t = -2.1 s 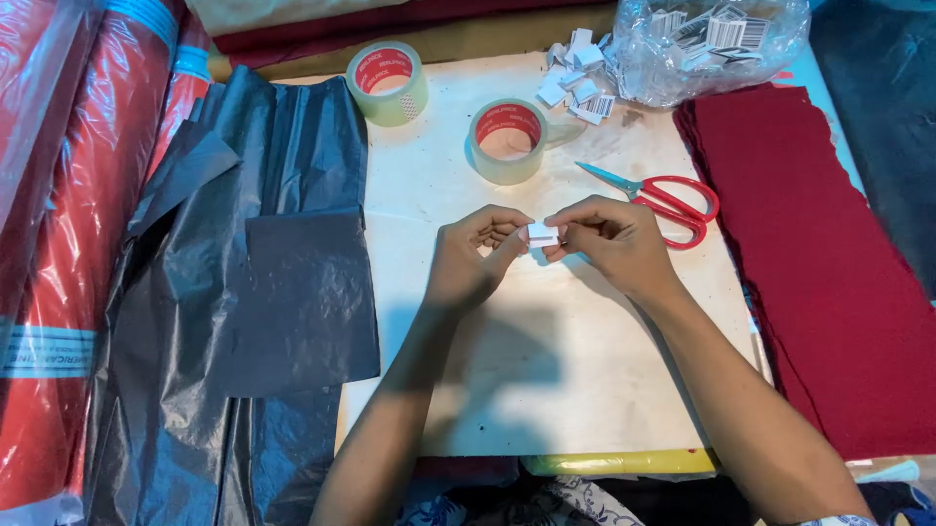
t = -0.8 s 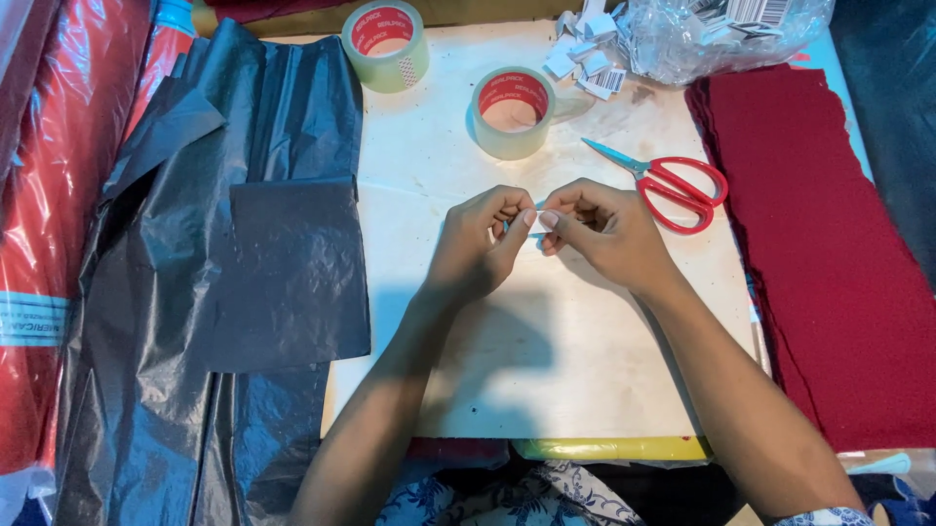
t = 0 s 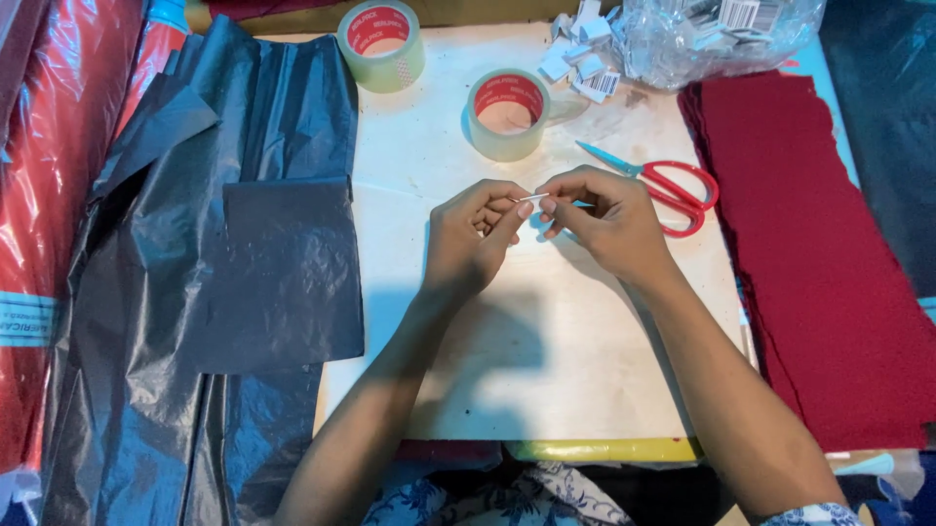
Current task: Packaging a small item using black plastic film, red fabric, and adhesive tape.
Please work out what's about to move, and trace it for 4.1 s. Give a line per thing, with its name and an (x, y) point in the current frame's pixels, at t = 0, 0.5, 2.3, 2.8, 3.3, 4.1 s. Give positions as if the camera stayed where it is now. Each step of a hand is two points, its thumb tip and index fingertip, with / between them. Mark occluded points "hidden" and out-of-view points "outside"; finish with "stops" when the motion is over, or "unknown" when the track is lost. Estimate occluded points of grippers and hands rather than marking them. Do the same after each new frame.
small white label: (534, 197) (602, 32) hidden hidden hidden hidden
right hand: (546, 205)/(542, 195) (613, 51)/(612, 41) unknown

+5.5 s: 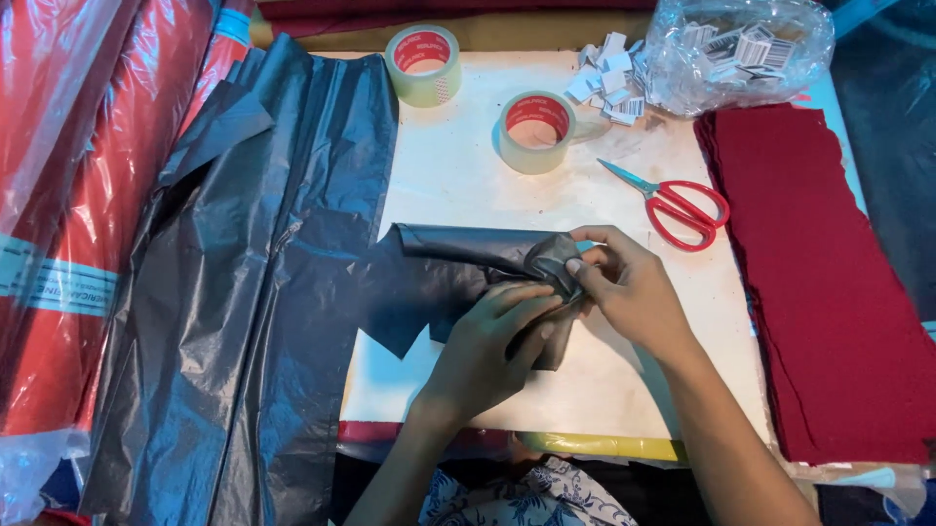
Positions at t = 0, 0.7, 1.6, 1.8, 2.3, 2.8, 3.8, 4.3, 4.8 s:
cut strip of black plastic film: (468, 281) (526, 290) (525, 275) (521, 295) (615, 295) (518, 319) (552, 309) (503, 302) (466, 311)
left hand: (545, 323)/(561, 301) (467, 303)/(474, 288) (460, 307)/(472, 283) (486, 319)/(500, 260) (478, 272)/(473, 262) (435, 242)/(435, 235) (497, 272)/(491, 279) (467, 290)/(460, 284) (417, 306)/(426, 278)
right hand: (579, 268)/(573, 237) (623, 295)/(627, 250) (543, 375)/(535, 361) (633, 369)/(627, 358) (811, 252)/(818, 244) (682, 275)/(684, 242) (694, 260)/(705, 219) (705, 273)/(709, 243) (580, 300)/(573, 273)

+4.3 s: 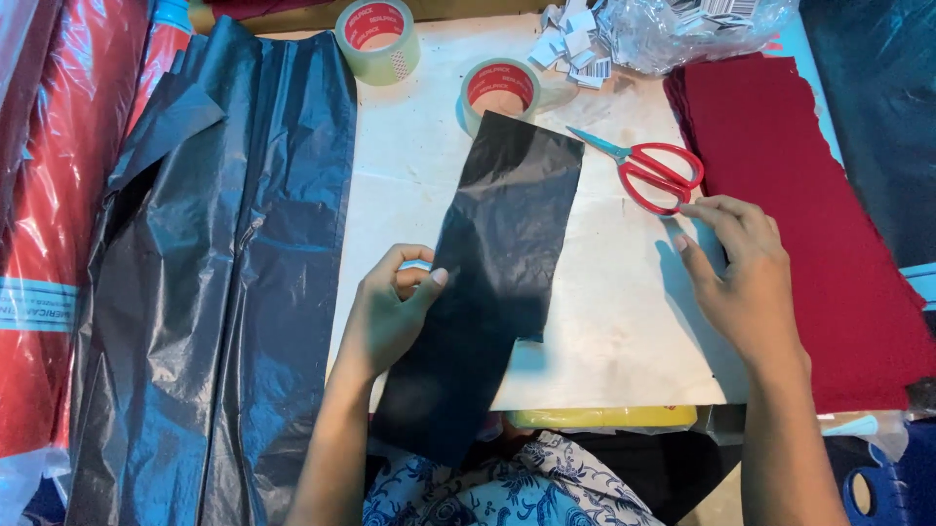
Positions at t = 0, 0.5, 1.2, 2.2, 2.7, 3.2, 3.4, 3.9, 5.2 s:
cut strip of black plastic film: (483, 285) (448, 297) (373, 258) (294, 249) stops
clear tape roll with red core: (500, 92) (500, 92) (500, 92) (500, 92) (500, 92) (379, 1) (355, 3) (359, 9) (378, 28)
red-handled scissors: (642, 167) (642, 167) (642, 167) (642, 167) (628, 167) (531, 25) outside outside outside
red fabric strip: (801, 226) (801, 226) (801, 226) (801, 226) (801, 226) (801, 226) (801, 226) (801, 226) (840, 210)
left hand: (443, 276)/(437, 270) (395, 296)/(403, 267) (287, 253)/(288, 214) (549, 284)/(554, 265) (516, 145)/(493, 80) (408, 42)/(364, 4) (394, 35)/outside (398, 54)/outside (881, 78)/(881, 84)
right hand: (684, 240)/(687, 209) (560, 276)/(551, 250) (506, 289)/(495, 265) (570, 277)/(557, 249) (630, 215)/(651, 158) (533, 82)/(542, 25) (450, 23)/outside (422, 43)/outside (846, 251)/(923, 213)

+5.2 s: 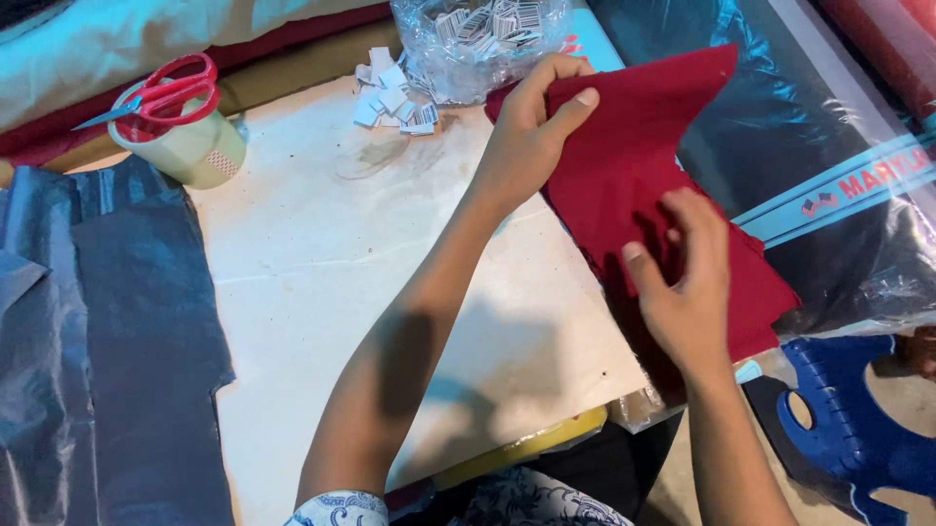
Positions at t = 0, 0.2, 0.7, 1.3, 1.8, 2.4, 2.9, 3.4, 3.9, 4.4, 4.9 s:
red fabric strip: (658, 183) (665, 193) (403, 273) (381, 292) (368, 284) (359, 287) (362, 292) (364, 297) (358, 299) (345, 320) (385, 296)
left hand: (596, 89)/(605, 90) (553, 84)/(572, 76) (250, 115)/(251, 98) (284, 168)/(270, 138) (420, 461)/(415, 404) (411, 431)/(412, 416) (413, 424)/(410, 407) (424, 458)/(415, 430) (423, 452)/(415, 435) (335, 351)/(338, 354) (270, 181)/(261, 176)
right hand: (650, 232)/(697, 182) (674, 205)/(711, 170) (464, 319)/(449, 305) (449, 380)/(436, 335) (454, 440)/(435, 387) (456, 416)/(442, 389) (457, 410)/(447, 400) (465, 430)/(455, 420) (456, 453)/(457, 430) (416, 351)/(427, 320) (370, 162)/(365, 132)

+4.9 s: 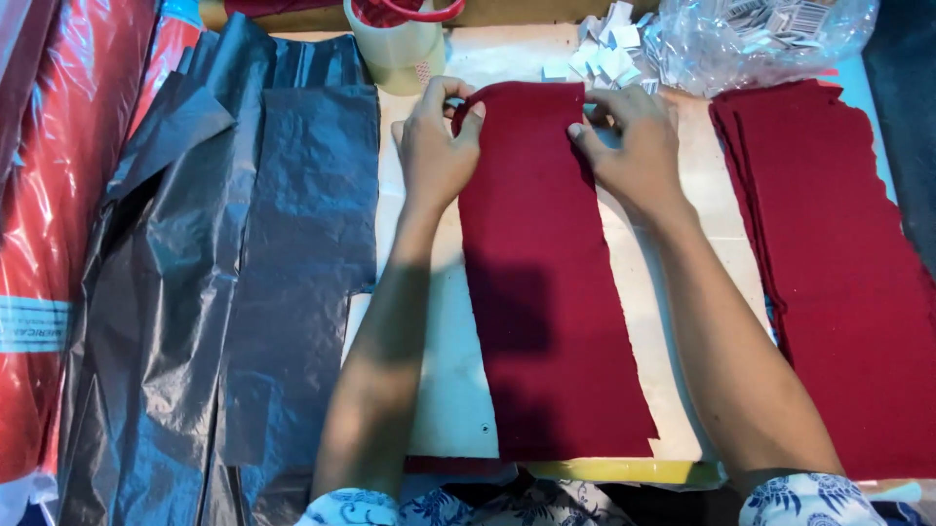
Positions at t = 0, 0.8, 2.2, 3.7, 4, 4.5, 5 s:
red fabric strip: (541, 263) (548, 293) (548, 290) (550, 276) (546, 252) (547, 263) (551, 251)
left hand: (478, 105)/(475, 97) (500, 166)/(509, 139) (507, 196)/(499, 163) (508, 184)/(506, 152) (528, 184)/(505, 134) (519, 162)/(515, 156) (530, 195)/(519, 159)
right hand: (581, 120)/(588, 86) (603, 156)/(575, 148) (583, 195)/(586, 165) (591, 176)/(593, 125) (584, 167)/(590, 119) (572, 174)/(581, 140) (574, 192)/(584, 173)

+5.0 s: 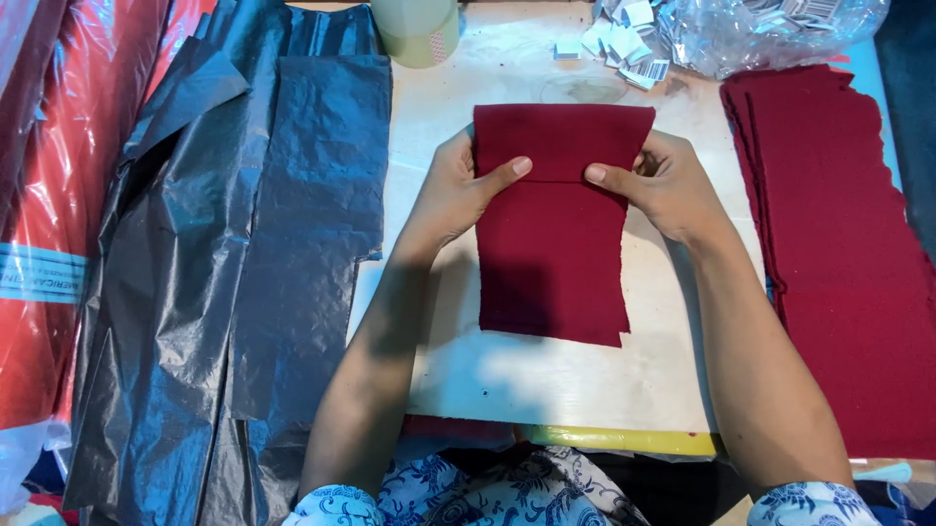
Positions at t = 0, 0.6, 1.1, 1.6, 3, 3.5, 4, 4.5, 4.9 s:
red fabric strip: (554, 222) (554, 221) (561, 213) (558, 197) (563, 178) (555, 172) (556, 182) (556, 188) (552, 195)
left hand: (537, 166)/(527, 132) (523, 168)/(528, 130) (515, 150)/(509, 99) (530, 154)/(522, 115) (498, 168)/(517, 125) (517, 152)/(509, 110) (541, 166)/(535, 132) (540, 171)/(546, 160) (564, 173)/(558, 188)
right hand: (580, 166)/(590, 148) (595, 168)/(590, 140) (617, 159)/(592, 133) (606, 137)/(603, 114) (603, 159)/(592, 143) (621, 164)/(594, 95) (582, 156)/(576, 140) (587, 152)/(581, 160) (592, 145)/(581, 140)

